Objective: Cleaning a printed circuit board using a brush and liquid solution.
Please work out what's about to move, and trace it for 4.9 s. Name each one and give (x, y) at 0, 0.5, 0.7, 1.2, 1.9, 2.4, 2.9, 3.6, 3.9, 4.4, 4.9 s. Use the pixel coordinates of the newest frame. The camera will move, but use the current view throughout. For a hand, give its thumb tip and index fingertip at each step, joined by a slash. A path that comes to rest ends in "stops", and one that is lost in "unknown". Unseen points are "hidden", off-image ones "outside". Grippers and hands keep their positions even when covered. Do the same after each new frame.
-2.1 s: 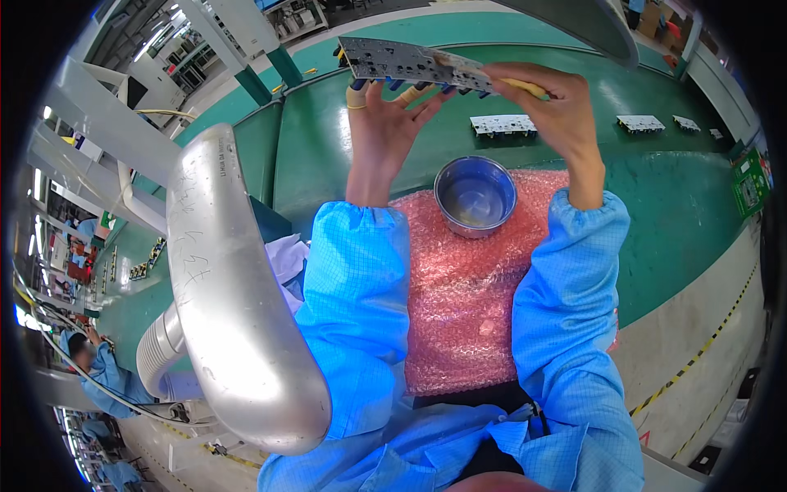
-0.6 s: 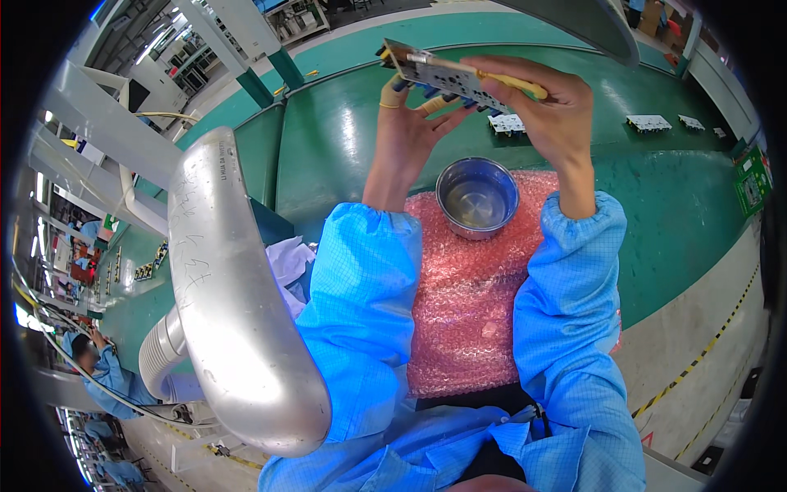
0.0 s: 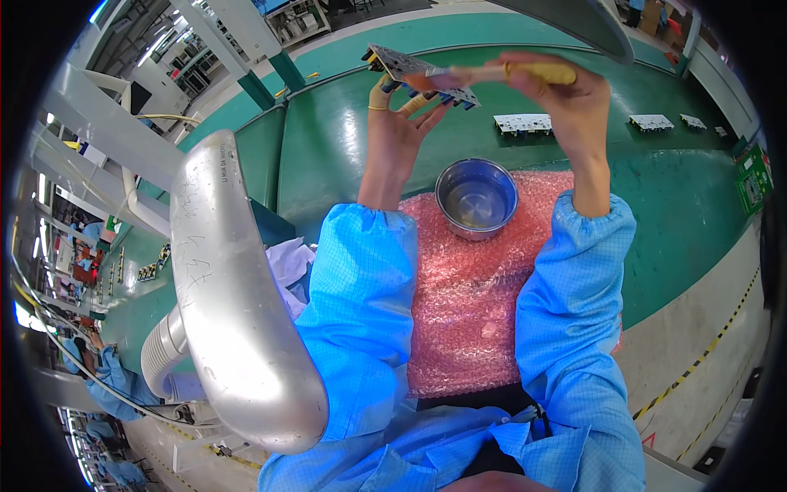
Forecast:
flat brush with yellow handle: (494, 75) (515, 72) (543, 78) (559, 72) (567, 79) (554, 81) (512, 109) (510, 99) (506, 96) (499, 101) (494, 102)
long grey circuit board: (422, 76) (437, 70) (415, 66) (412, 96) (466, 136) stops
left hand: (390, 78)/(413, 72) (379, 75)/(420, 61) (347, 75)/(395, 58) (328, 102)/(362, 94) (374, 142)/(376, 132) (369, 147)/(372, 136) (370, 141)/(372, 136) (367, 140)/(362, 132) (317, 159)/(310, 154) (313, 162)/(307, 158) (315, 155)/(311, 153)
right hand: (504, 81)/(497, 64) (538, 60)/(531, 56) (561, 67)/(556, 65) (571, 64)/(570, 65) (583, 74)/(579, 69) (566, 71)/(565, 63) (518, 99)/(515, 90) (520, 94)/(516, 87) (514, 89)/(509, 79) (508, 86)/(503, 75) (501, 90)/(497, 80)

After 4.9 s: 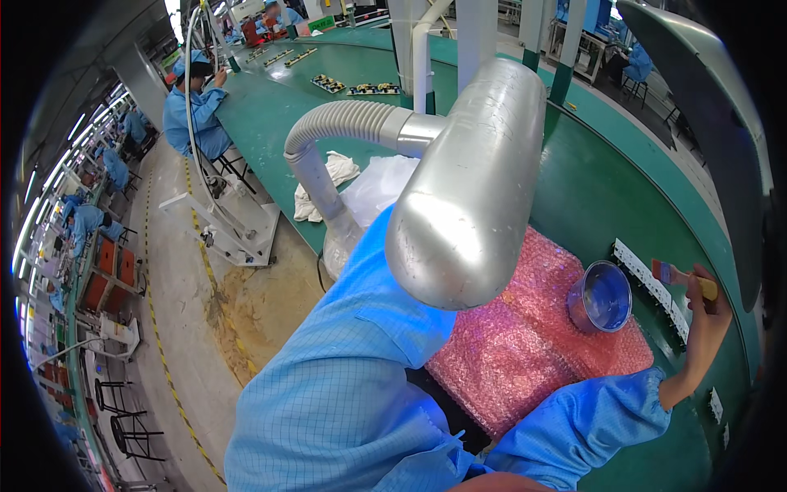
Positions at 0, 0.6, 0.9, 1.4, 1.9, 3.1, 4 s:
flat brush with yellow handle: (685, 279) (677, 274) (672, 283) (633, 274) (628, 275) (654, 271) (678, 267)
long grey circuit board: hidden (537, 195) (541, 194) (537, 189) (541, 193) (600, 179) (607, 171)
left hand: (551, 166)/(548, 161) (560, 198)/(548, 173) (565, 207)/(544, 179) (561, 208)/(536, 182) (561, 212)/(542, 185) (588, 150)/(586, 170) (584, 140)/(595, 166)
right hand: (696, 278)/(697, 269) (688, 274)/(693, 264) (680, 281)/(684, 275) (640, 268)/(642, 266) (632, 271)/(635, 269) (663, 266)/(665, 266) (690, 263)/(691, 260)

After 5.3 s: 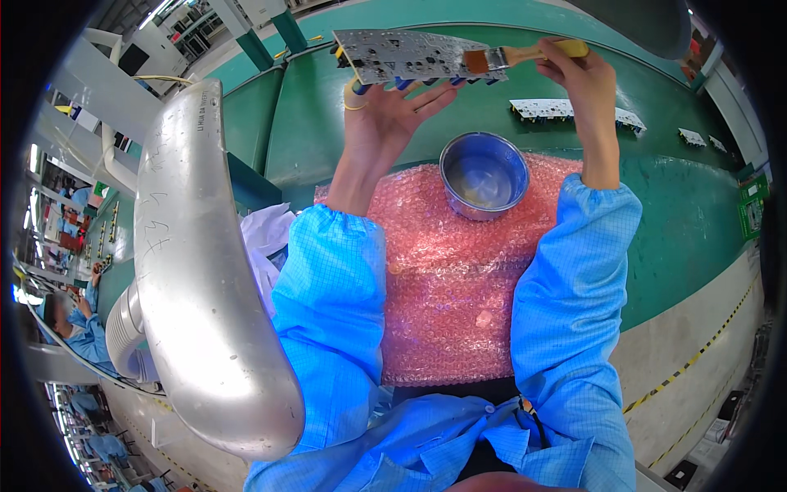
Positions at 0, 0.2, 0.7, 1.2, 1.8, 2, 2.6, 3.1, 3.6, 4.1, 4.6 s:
flat brush with yellow handle: (524, 54) (507, 43) (540, 52) (532, 26) (510, 44) (564, 50) (530, 47) (512, 61) (506, 37) (488, 51) (498, 63)
long grey circuit board: (421, 57) (421, 57) (409, 53) (424, 58) (431, 64) (420, 57) (404, 50) (381, 48) (403, 50) (425, 57) (409, 58)
left hand: (366, 65)/(415, 50) (362, 64)/(414, 49) (331, 61)/(393, 44) (364, 59)/(417, 49) (375, 65)/(427, 51) (343, 63)/(406, 47) (316, 59)/(390, 43) (316, 58)/(376, 46) (329, 57)/(391, 49) (357, 57)/(412, 56) (361, 62)/(410, 58)
right hand: (543, 41)/(541, 39) (539, 34)/(532, 31) (569, 44)/(566, 40) (575, 30)/(565, 24) (541, 38)/(537, 34) (584, 44)/(584, 40) (549, 50)/(546, 39) (518, 64)/(511, 49) (511, 53)/(507, 36) (502, 60)/(495, 42) (502, 66)/(493, 48)

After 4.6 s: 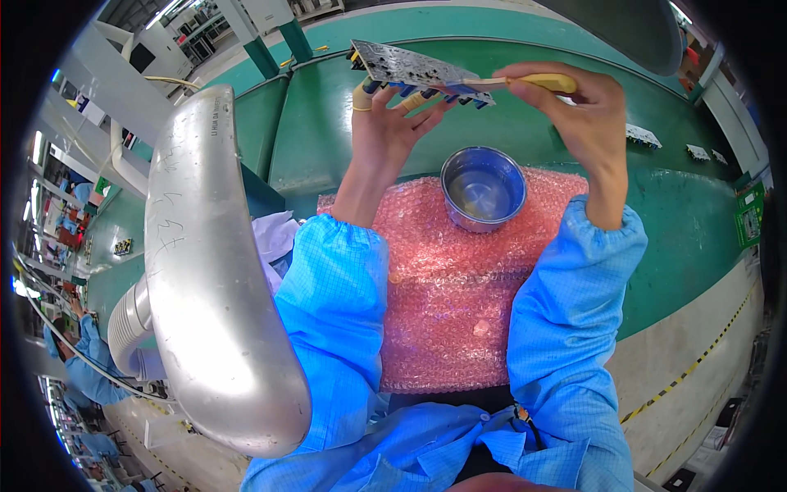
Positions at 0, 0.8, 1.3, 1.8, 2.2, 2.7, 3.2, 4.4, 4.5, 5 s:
flat brush with yellow handle: (507, 82) (512, 71) (501, 61) (520, 72) (563, 80) (564, 79) (574, 74) (558, 81) (552, 76) (544, 82)
long grey circuit board: (421, 73) (436, 76) (434, 75) (438, 70) (423, 65) (430, 61) (408, 108) (506, 119) stops
long grey circuit board: (259, 141) (259, 141) (259, 141) (259, 141) (259, 141) (259, 141) (259, 141) (251, 149) (262, 142) (375, 163)
left hand: (375, 75)/(421, 73) (398, 79)/(432, 77) (396, 82)/(426, 72) (386, 76)/(424, 64) (335, 73)/(400, 57) (322, 76)/(390, 58) (350, 100)/(389, 106) (272, 132)/(265, 133) (280, 124)/(271, 124) (387, 147)/(378, 145)
right hand: (510, 85)/(502, 68) (517, 83)/(510, 59) (525, 62)/(518, 45) (542, 58)/(536, 54) (579, 69)/(577, 67) (577, 68)/(575, 69) (592, 67)/(590, 62) (572, 73)/(570, 68) (567, 69)/(564, 64) (557, 68)/(553, 64)

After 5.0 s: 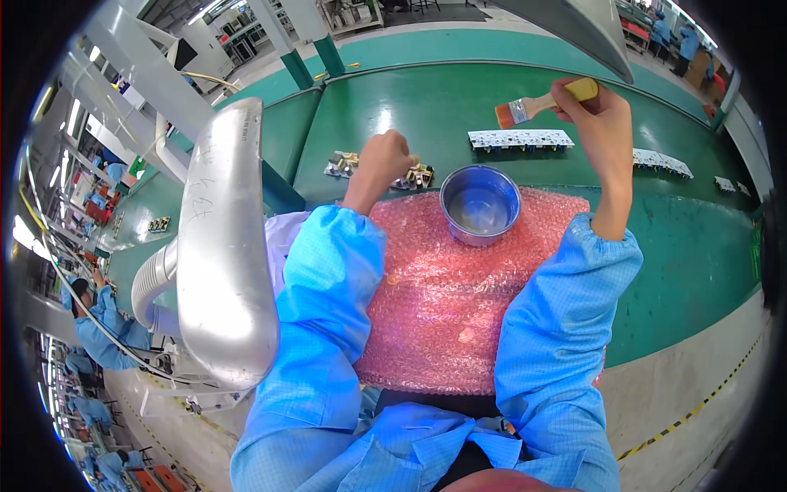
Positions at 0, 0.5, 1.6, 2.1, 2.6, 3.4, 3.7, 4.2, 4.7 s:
flat brush with yellow handle: (546, 102) (500, 128) (495, 161) (515, 146) (510, 145) (527, 133) (519, 152) (535, 96) (454, 87)
long grey circuit board: (379, 171) (383, 169) (405, 120) (396, 116) (401, 116) (407, 117) (405, 117) (399, 101) (423, 105)
left hand: (405, 161)/(398, 159) (419, 172)/(390, 163) (400, 120)/(396, 120) (378, 106)/(392, 109) (382, 106)/(396, 109) (390, 108)/(406, 108) (391, 108)/(407, 107) (357, 99)/(396, 101) (389, 109)/(431, 90)
right hand: (557, 88)/(556, 85) (508, 113)/(510, 107) (495, 151)/(499, 147) (519, 128)/(520, 127) (509, 125)/(508, 116) (536, 117)/(536, 115) (518, 126)/(519, 122) (553, 87)/(551, 81) (489, 71)/(484, 63)

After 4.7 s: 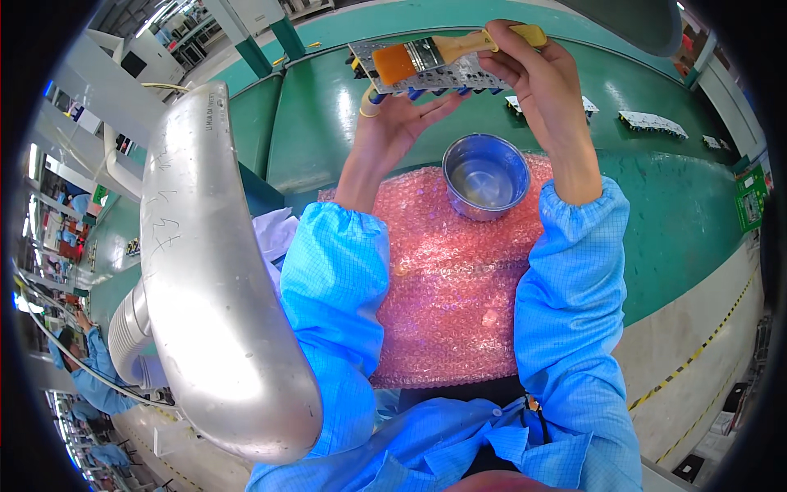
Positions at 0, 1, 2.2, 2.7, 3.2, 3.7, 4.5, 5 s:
flat brush with yellow handle: (459, 48) (542, 62) (464, 45) (546, 55) (525, 53) (511, 67) (500, 50) (487, 46)
long grey circuit board: (430, 68) (407, 61) (454, 83) (406, 62) (401, 57) (389, 51) (395, 54) (430, 59)
left hand: (383, 76)/(423, 55) (349, 70)/(397, 50) (407, 75)/(442, 65) (331, 70)/(389, 53) (319, 65)/(382, 51) (316, 63)/(379, 54) (341, 60)/(389, 56) (368, 61)/(412, 63)
right hand: (502, 30)/(491, 23) (551, 50)/(551, 47) (500, 32)/(491, 27) (561, 48)/(560, 47) (544, 55)/(541, 44) (520, 70)/(517, 57) (500, 62)/(496, 47) (498, 55)/(494, 39)

